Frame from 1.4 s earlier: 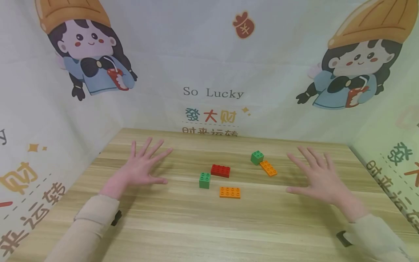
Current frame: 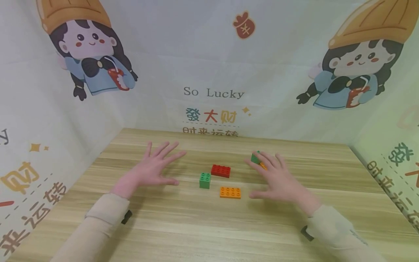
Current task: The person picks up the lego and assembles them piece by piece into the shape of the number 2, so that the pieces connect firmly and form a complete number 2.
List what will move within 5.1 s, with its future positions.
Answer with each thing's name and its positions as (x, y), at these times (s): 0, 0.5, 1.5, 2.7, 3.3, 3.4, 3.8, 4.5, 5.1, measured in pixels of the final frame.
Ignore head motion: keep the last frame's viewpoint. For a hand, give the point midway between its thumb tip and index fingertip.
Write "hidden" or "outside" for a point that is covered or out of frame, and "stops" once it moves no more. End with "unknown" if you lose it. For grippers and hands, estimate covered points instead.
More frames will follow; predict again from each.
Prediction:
right hand: (240, 174) (232, 176) (228, 186) (229, 189) (232, 189) stops

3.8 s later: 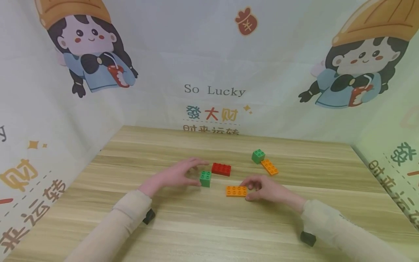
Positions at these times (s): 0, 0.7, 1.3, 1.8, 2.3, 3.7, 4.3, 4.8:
green square lego brick: (206, 179) (206, 179) (206, 179) (205, 179) (206, 178) (221, 181) (226, 184) (227, 183)
left hand: (201, 171) (203, 172) (202, 174) (202, 174) (202, 174) (215, 177) (219, 178) (220, 179)

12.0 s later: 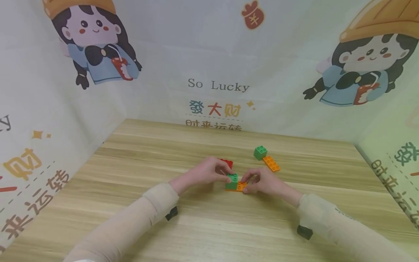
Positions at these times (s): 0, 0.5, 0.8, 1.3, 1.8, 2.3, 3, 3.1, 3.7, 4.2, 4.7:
left hand: (226, 176) (227, 175) (226, 174) (223, 162) (219, 156) (217, 157) stops

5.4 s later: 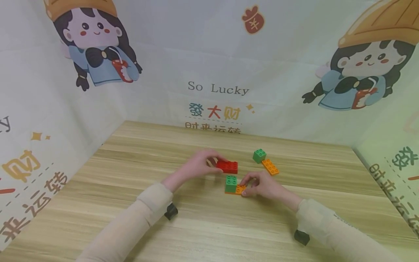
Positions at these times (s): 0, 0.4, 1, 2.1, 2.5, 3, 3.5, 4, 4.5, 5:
red rectangular lego brick: (227, 167) (230, 170) (233, 175) (237, 178) stops
left hand: (219, 164) (222, 167) (224, 172) stops

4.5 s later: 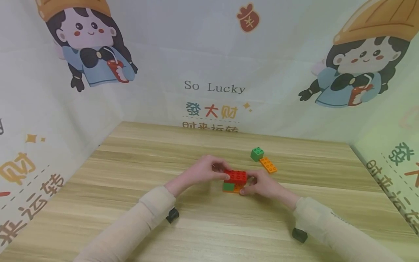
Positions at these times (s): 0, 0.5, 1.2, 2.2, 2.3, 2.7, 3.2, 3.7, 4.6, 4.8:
right hand: (232, 182) (232, 182) (232, 182) (232, 182) (232, 182) (232, 182) (233, 182) (237, 175) (245, 155) (247, 152)

